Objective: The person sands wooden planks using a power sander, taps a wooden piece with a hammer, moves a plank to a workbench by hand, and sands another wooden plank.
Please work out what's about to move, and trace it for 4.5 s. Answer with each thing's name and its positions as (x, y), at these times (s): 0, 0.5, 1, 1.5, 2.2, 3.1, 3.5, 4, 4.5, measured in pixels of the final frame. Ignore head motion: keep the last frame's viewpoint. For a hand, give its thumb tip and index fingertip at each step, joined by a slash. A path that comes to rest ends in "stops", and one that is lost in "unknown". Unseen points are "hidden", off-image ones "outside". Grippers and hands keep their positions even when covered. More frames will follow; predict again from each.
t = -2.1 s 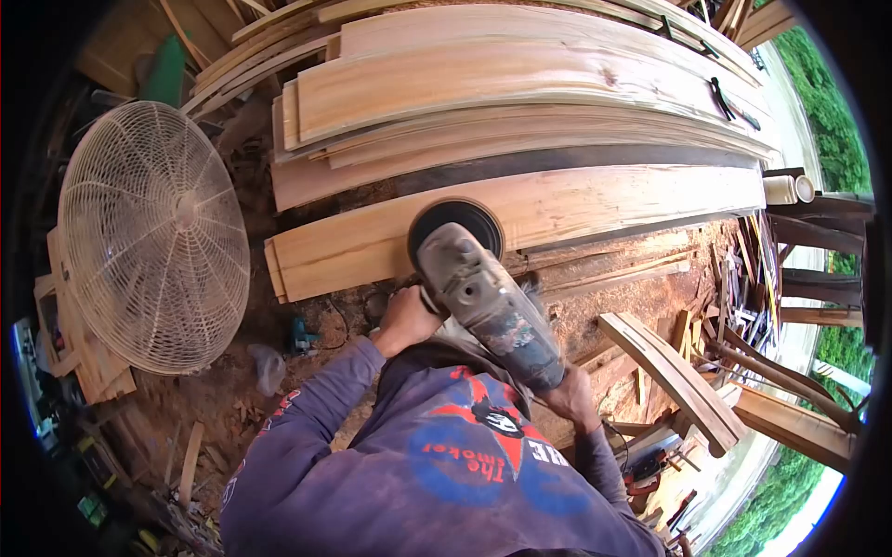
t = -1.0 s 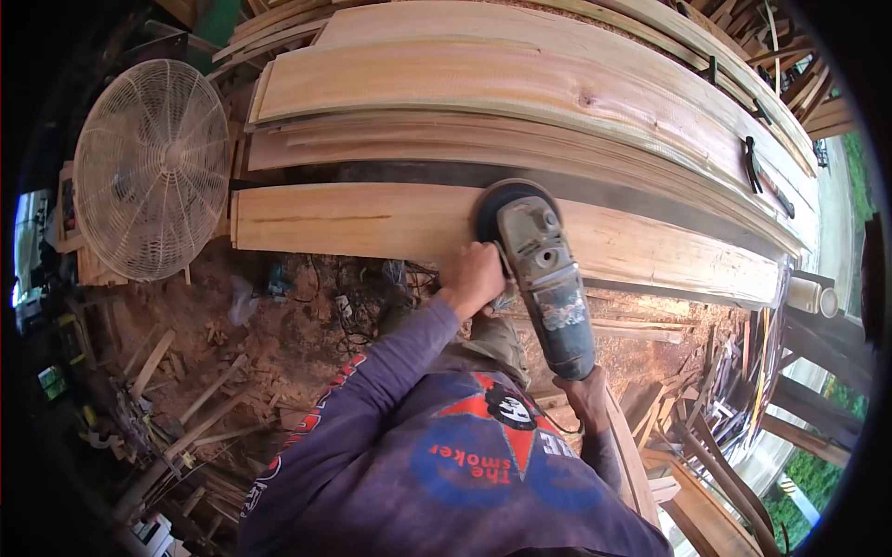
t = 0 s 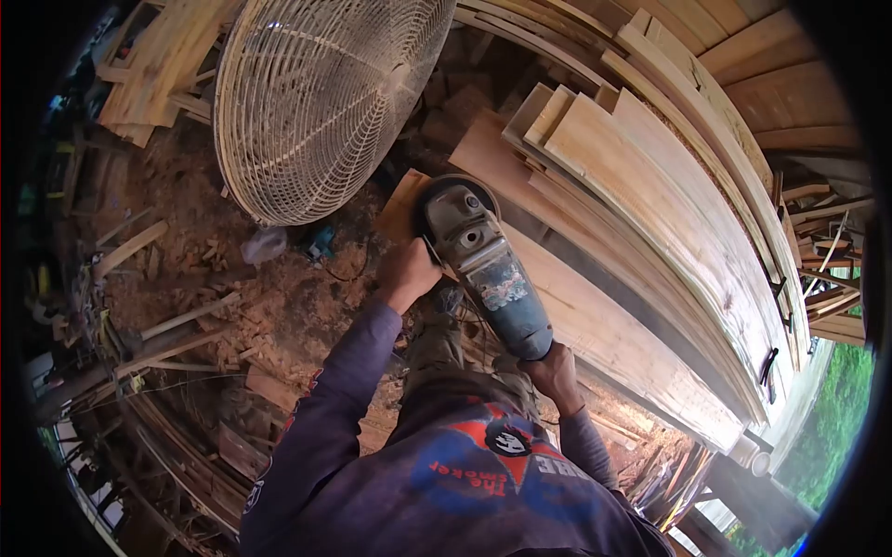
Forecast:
grey and blue power disc sander: (486, 270) (471, 273) (560, 345) (612, 390) (648, 415) (519, 310) (484, 288) (495, 295) (497, 304)
left hand: (435, 266)/(423, 258) (423, 267)/(414, 257) (523, 333)/(513, 325) (591, 377)/(584, 371) (637, 400)/(637, 392) (467, 326)/(457, 322) (431, 303)/(419, 299) (433, 312)/(428, 306) (441, 317)/(430, 312)
right hand: (522, 359)/(527, 344) (517, 361)/(527, 351) (569, 423)/(576, 413) (594, 461)/(596, 457) (598, 475)/(598, 473) (555, 393)/(563, 376) (534, 373)/(540, 349) (537, 384)/(547, 372) (542, 390)/(550, 379)

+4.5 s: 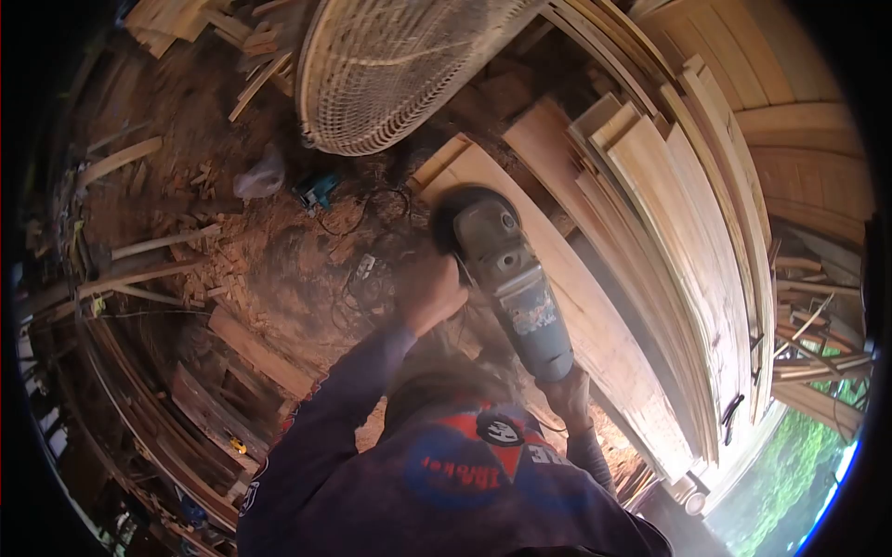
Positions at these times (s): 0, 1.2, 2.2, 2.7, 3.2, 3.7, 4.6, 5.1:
grey and blue power disc sander: (514, 281) (580, 408) (507, 274) (494, 276) (516, 343) (563, 384) (573, 373) (601, 397)
left hand: (457, 282)/(446, 275) (566, 390)/(566, 381) (454, 275)/(443, 261) (442, 273)/(430, 260) (482, 327)/(478, 317) (542, 360)/(543, 350) (558, 344)/(558, 334) (590, 375)/(587, 368)
right hand: (539, 377)/(548, 369) (525, 464)/(527, 466) (525, 367)/(535, 357) (518, 367)/(528, 346) (502, 420)/(512, 415) (516, 444)/(523, 444) (527, 432)/(527, 428) (567, 452)/(570, 449)

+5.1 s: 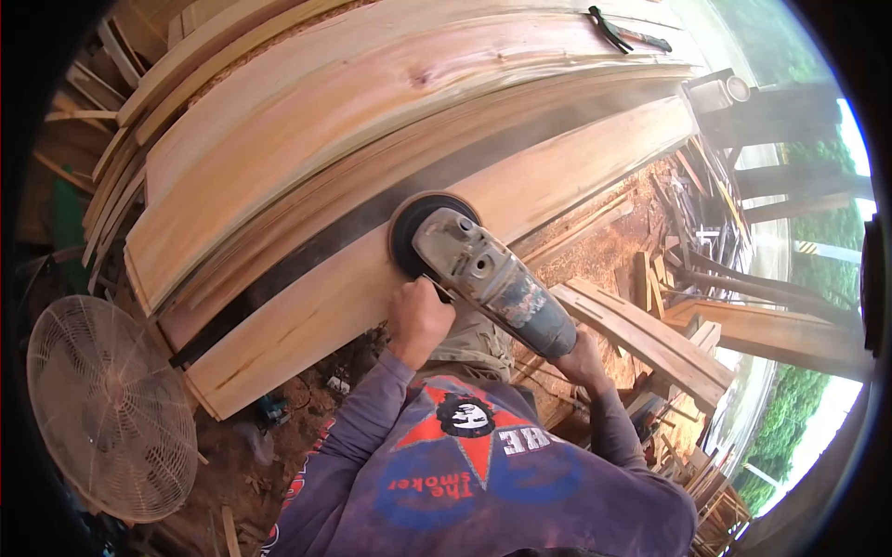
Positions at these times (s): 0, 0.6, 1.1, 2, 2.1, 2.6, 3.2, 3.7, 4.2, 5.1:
grey and blue power disc sander: (489, 277) (640, 181) (674, 164) (710, 138) (713, 136) (714, 144) (708, 154) (718, 149) (682, 163) (700, 164)
left hand: (438, 301)/(429, 299) (622, 175)/(613, 174) (661, 150)/(652, 148) (699, 123)/(692, 120) (702, 121)/(695, 119) (703, 128)/(698, 127) (703, 144)/(697, 142) (710, 137)/(703, 135) (677, 162)/(666, 158) (695, 152)/(688, 150)
right hand: (545, 348)/(550, 331) (668, 245)/(666, 245) (690, 228)/(688, 227) (721, 189)/(719, 188) (722, 187)/(720, 186) (718, 198)/(717, 196) (724, 200)/(722, 201) (729, 199)/(725, 196) (708, 214)/(704, 210) (713, 221)/(711, 221)

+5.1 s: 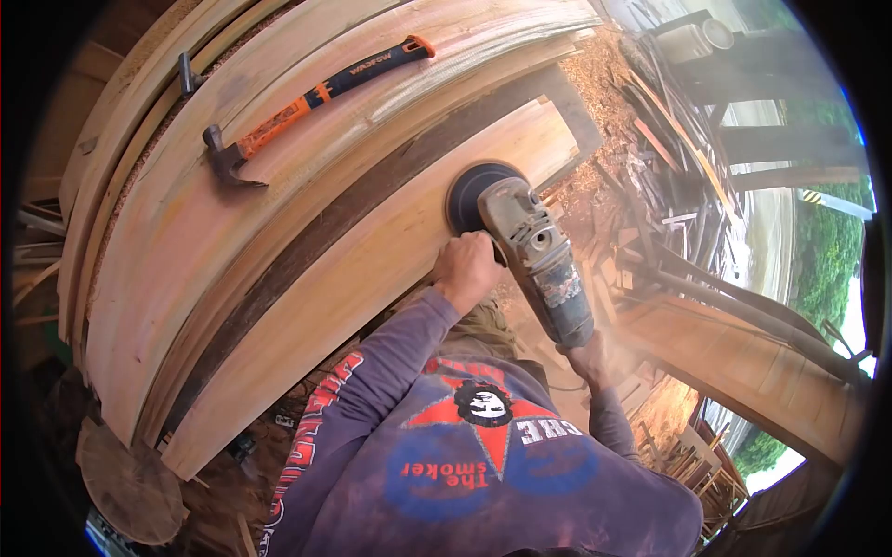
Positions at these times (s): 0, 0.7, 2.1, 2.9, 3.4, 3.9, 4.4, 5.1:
grey and blue power disc sander: (538, 252) (501, 253) (272, 413) (281, 389) (258, 405) (252, 407) (261, 396) (259, 397)
orange and black claw hammer: (309, 100) (309, 100) (309, 100) (309, 100) (309, 100) (369, 125) (645, 149) (623, 118)
left hand: (493, 261)/(482, 256) (463, 262)/(453, 253) (292, 412)/(296, 422) (284, 417)/(288, 436) (274, 423)/(269, 425) (282, 451)/(266, 446) (276, 430)/(259, 420) (276, 432)/(256, 423)
right hand: (559, 345)/(563, 336) (548, 340)/(550, 330) (352, 326)/(329, 309) (541, 137)/(563, 137) (418, 125)/(425, 60) (438, 148)/(461, 123) (667, 149)/(671, 147) (637, 116)/(644, 117)

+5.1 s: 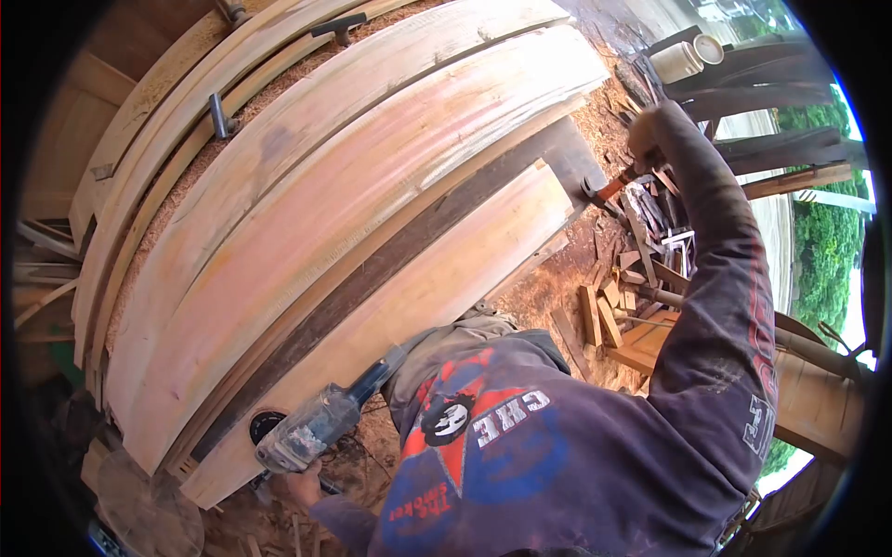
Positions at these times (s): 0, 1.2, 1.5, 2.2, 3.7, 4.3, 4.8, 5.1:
orange and black claw hammer: (629, 175) (653, 230) (633, 237) (587, 262) (629, 203) (665, 194) (631, 198) (617, 252)
left hand: (318, 461)/(296, 453) (463, 273)/(460, 266) (564, 190)/(567, 188) (602, 165)/(605, 163) (605, 167)/(602, 164) (587, 152)/(599, 128) (591, 153)/(602, 130) (576, 177)/(574, 144)
right hand: (641, 172)/(647, 171) (669, 259)/(674, 261) (648, 276)/(650, 260) (577, 275)/(580, 279) (631, 215)/(623, 217) (659, 208)/(650, 206) (632, 208)/(624, 215) (606, 260)/(596, 269)

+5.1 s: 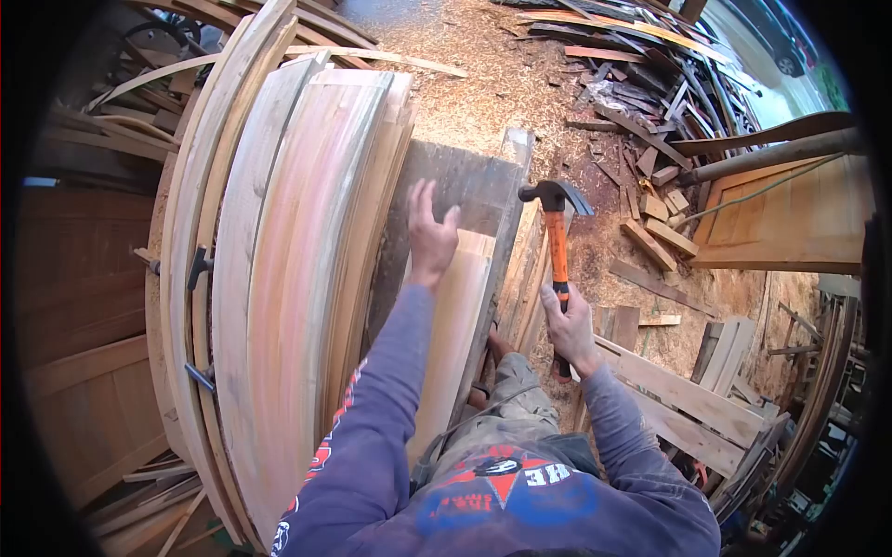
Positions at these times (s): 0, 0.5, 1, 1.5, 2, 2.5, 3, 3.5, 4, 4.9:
grey and blue power disc sander: (383, 550) (383, 550) (383, 550) (383, 550) (383, 550) (392, 547) (390, 556) (389, 541) (399, 534) (411, 528)
orange and black claw hammer: (559, 267) (511, 351) (528, 351) (496, 350) (255, 408) stops
long pale wooden plank with tenon ends: (443, 355) (419, 371) (416, 372) (381, 482) outside (396, 492) (407, 476) (401, 483) (426, 390) (407, 414)
left hand: (458, 215)/(426, 183) (464, 366)/(406, 326) (463, 365)/(412, 324) (432, 414)/(392, 381) outside outside/(402, 555) outside (402, 554)/(412, 548) (402, 547)/(413, 542) (403, 546)/(420, 555)
right hand: (548, 291)/(549, 302) (480, 373)/(490, 371) (499, 363)/(507, 359) (503, 368)/(515, 357) (280, 403)/(252, 402) (423, 530)/(395, 496) (430, 544)/(408, 524) (446, 528)/(424, 511) (462, 517)/(450, 500) (480, 509)/(464, 495)

